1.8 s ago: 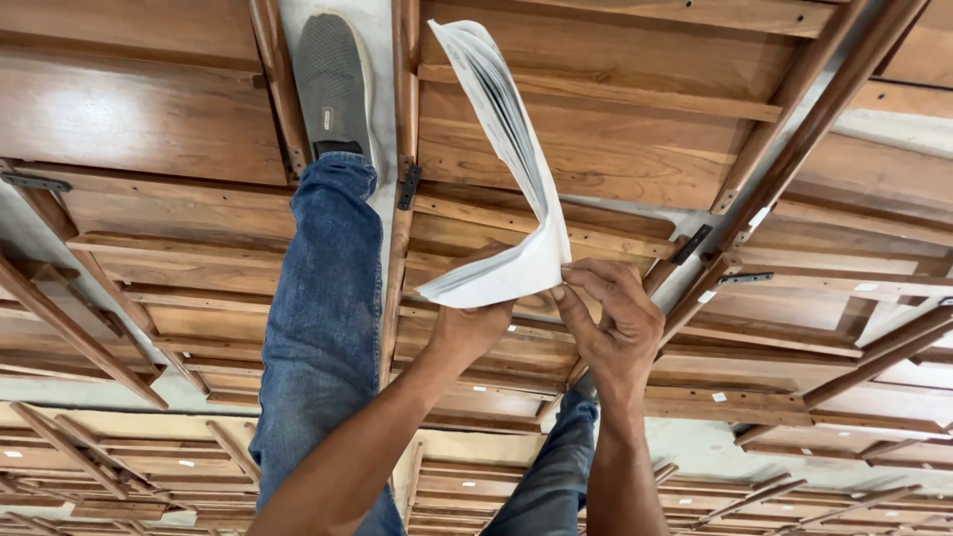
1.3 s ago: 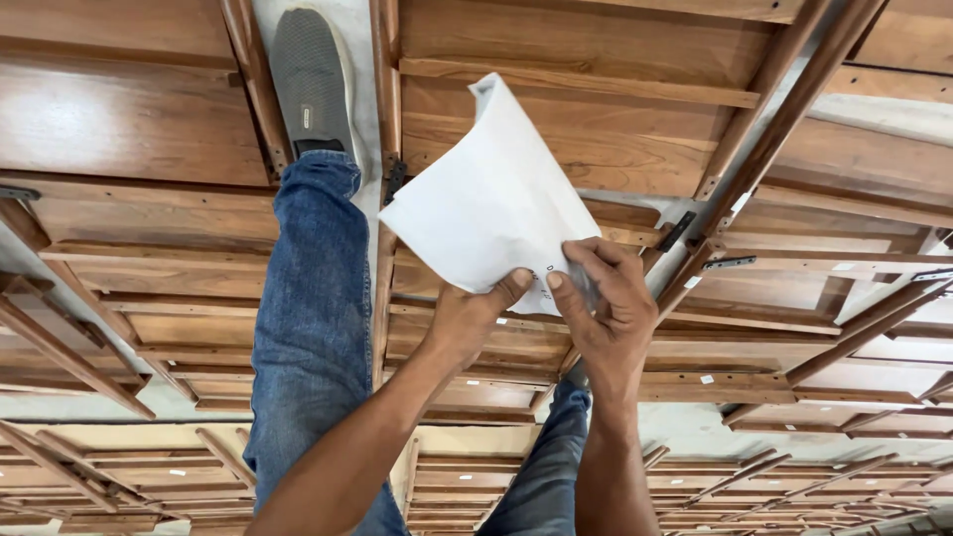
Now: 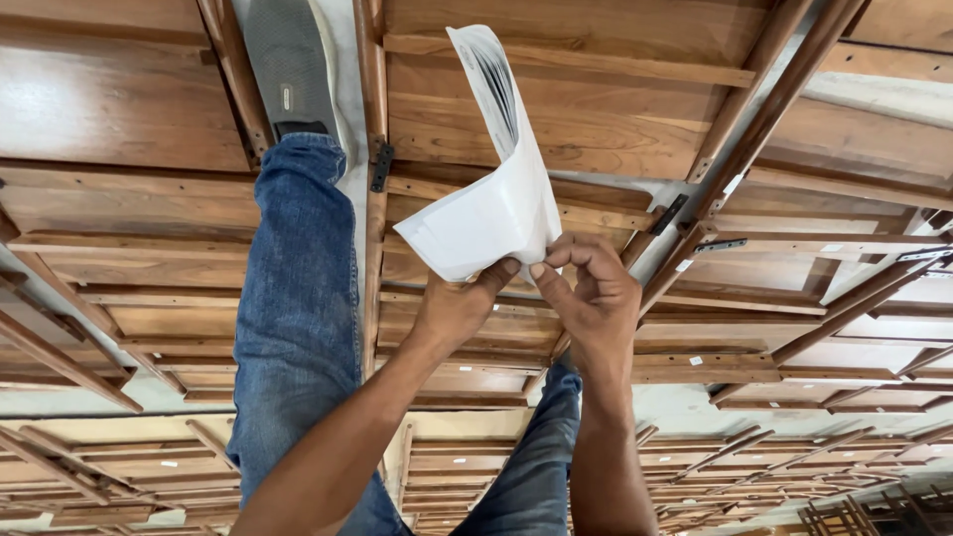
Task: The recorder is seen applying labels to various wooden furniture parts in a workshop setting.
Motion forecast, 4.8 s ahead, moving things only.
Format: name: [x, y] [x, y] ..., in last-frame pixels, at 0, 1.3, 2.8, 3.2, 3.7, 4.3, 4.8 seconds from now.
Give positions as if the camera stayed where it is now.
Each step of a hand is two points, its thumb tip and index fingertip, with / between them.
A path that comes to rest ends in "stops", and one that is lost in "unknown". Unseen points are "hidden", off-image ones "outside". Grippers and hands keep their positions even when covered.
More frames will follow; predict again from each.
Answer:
stack of white label sheets: [499, 201] [492, 173] [415, 127] [411, 131] [406, 126] [394, 134] [397, 138]
small white label: hidden [554, 302] [567, 103] [473, 74] [517, 32] [523, 63] [577, 73]
left hand: [515, 264]/[516, 244] [503, 231]/[504, 216] [438, 186]/[450, 192] [448, 187]/[447, 186] [444, 191]/[433, 184] [431, 199]/[416, 185] [422, 190]/[420, 182]
right hand: [536, 272]/[549, 259] [532, 257]/[538, 255] [581, 98]/[575, 99] [497, 84]/[493, 74] [554, 40]/[552, 30] [543, 70]/[546, 65] [591, 71]/[583, 73]

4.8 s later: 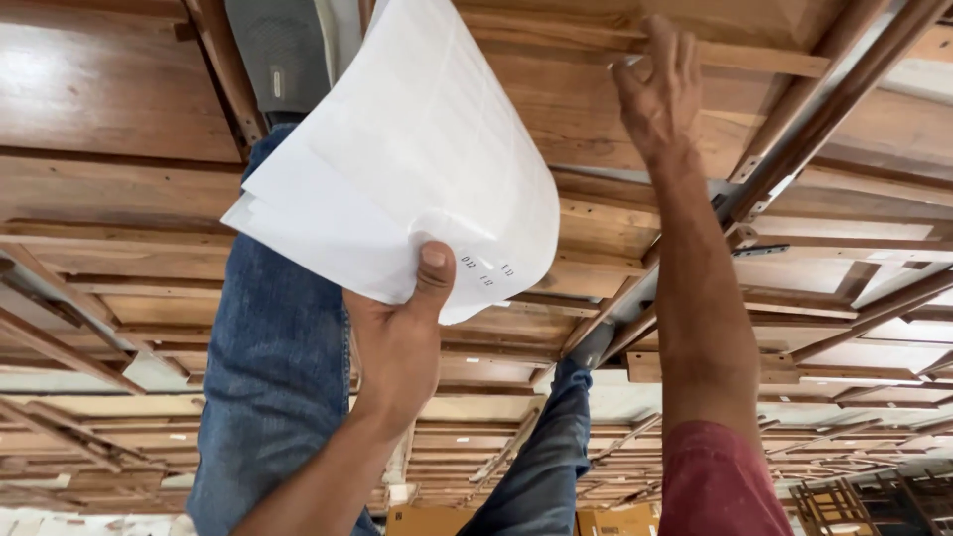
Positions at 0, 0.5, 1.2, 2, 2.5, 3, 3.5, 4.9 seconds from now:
stack of white label sheets: [410, 171] [418, 170] [439, 175] [445, 166] [461, 176] [476, 172] [491, 169] [456, 168]
small white label: [468, 262] [475, 263] [484, 272] [478, 271] [480, 264] [486, 260] [506, 254] [516, 250]
small white label: [487, 281] [493, 283] [502, 291] [497, 289] [501, 287] [504, 281] [525, 276] hidden
left hand: [442, 245]/[437, 218] [451, 250]/[452, 235] [463, 253]/[450, 228] [461, 260]/[423, 217] [470, 254]/[430, 218] [478, 251]/[424, 217] [496, 240]/[468, 202] [502, 258]/[495, 214]
right hand: [633, 62]/[624, 64] [633, 63]/[630, 68] [628, 58]/[624, 63] [632, 56]/[652, 20] [619, 53]/[627, 32] [636, 50]/outside [649, 127]/[673, 109] [525, 276]/[550, 241]

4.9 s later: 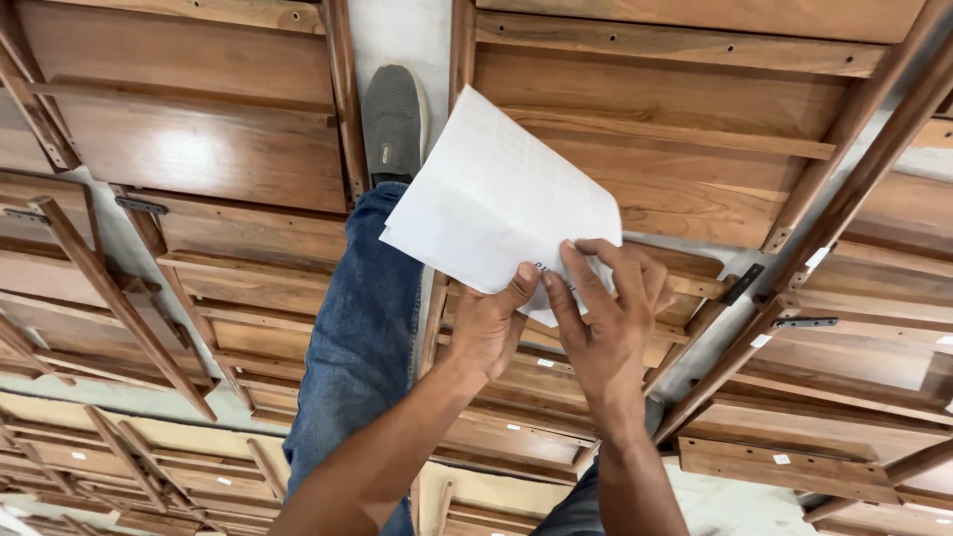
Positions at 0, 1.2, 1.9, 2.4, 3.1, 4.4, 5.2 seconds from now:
stack of white label sheets: [499, 201] [502, 203] [481, 170] [478, 153] [471, 148] [528, 153] [493, 161]
small white label: [542, 268] hidden hidden [514, 234] [525, 204] hidden hidden
small white label: hidden hidden hidden [534, 261] [550, 227] hidden [547, 255]
left hand: [529, 270]/[528, 242] [543, 257]/[547, 245] [491, 237]/[487, 211] [484, 238]/[492, 223] [491, 219]/[501, 192] [545, 241]/[553, 227] [510, 232]/[514, 220]
right hand: [545, 281]/[562, 250] [557, 271]/[569, 245] [655, 90]/[738, 50] [609, 63]/[698, 40] [561, 227]/[573, 201] [567, 256]/[581, 243] [642, 207]/[640, 203]

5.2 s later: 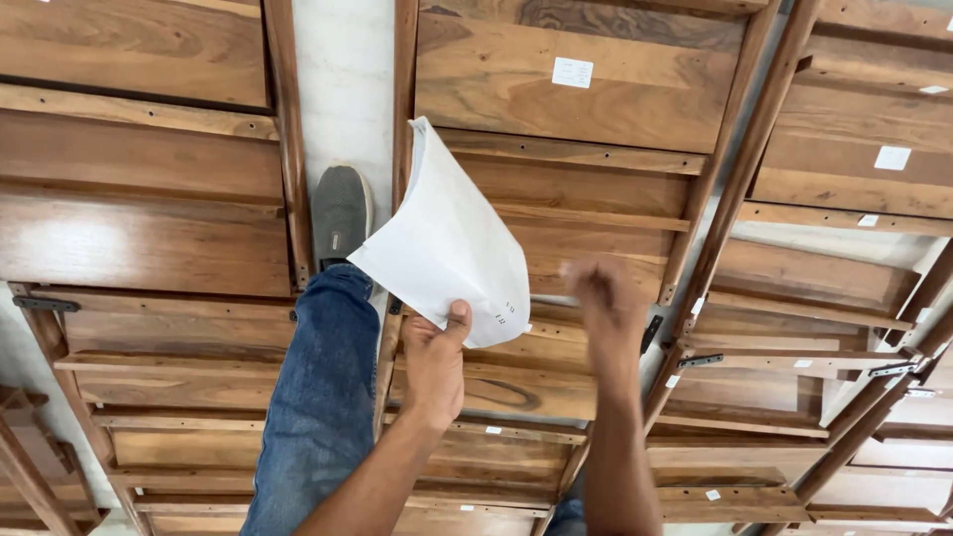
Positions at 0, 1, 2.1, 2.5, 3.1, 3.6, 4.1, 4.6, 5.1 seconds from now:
stack of white label sheets: [450, 246] [461, 248] [466, 242] [474, 248] [482, 254] [477, 242] [459, 241] [444, 240] [417, 248]
small white label: [500, 319] [512, 318] [507, 318] [515, 324] [522, 325] [524, 315] [527, 305] hidden hidden
left hand: [468, 302]/[470, 292] [476, 302]/[488, 303] [473, 295]/[462, 275] [480, 300]/[474, 284] [489, 296]/[482, 274] [488, 294]/[488, 272] [480, 301]/[482, 280] [504, 303]/[497, 277] [498, 295]/[494, 274]
right hand: [568, 275]/[567, 272] [561, 150]/[589, 101] [537, 159]/[574, 141] [517, 157]/[551, 138] [534, 159]/[566, 139] [522, 188]/[526, 177] [554, 302]/[583, 243] [515, 311]/[537, 278] [517, 301]/[528, 278]

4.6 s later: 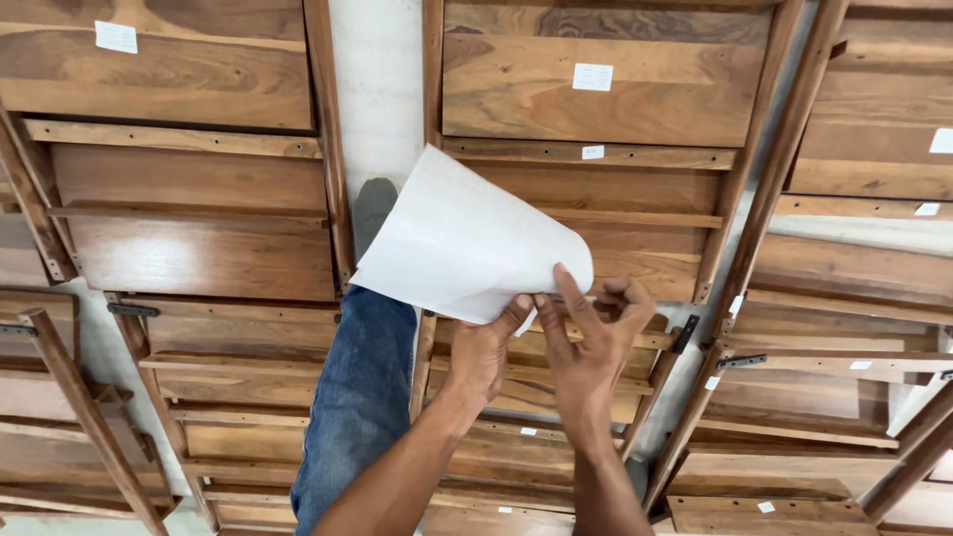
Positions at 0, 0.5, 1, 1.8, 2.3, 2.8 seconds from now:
stack of white label sheets: [469, 243] [445, 250] [459, 245] [485, 233] stops
left hand: [527, 301]/[520, 277] [522, 293]/[518, 274] [532, 297]/[527, 277] [539, 298]/[536, 279] stops

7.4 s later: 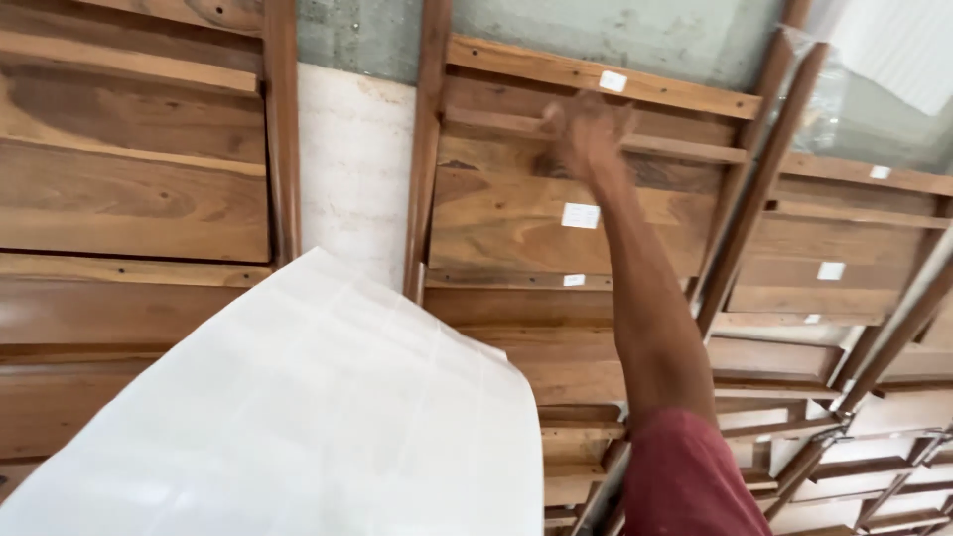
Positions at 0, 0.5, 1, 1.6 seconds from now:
stack of white label sheets: hidden [455, 448] [480, 469] [504, 432]
right hand: [563, 113]/[571, 120] [610, 513]/[619, 477] [586, 535]/[591, 509] [589, 519]/[597, 512]

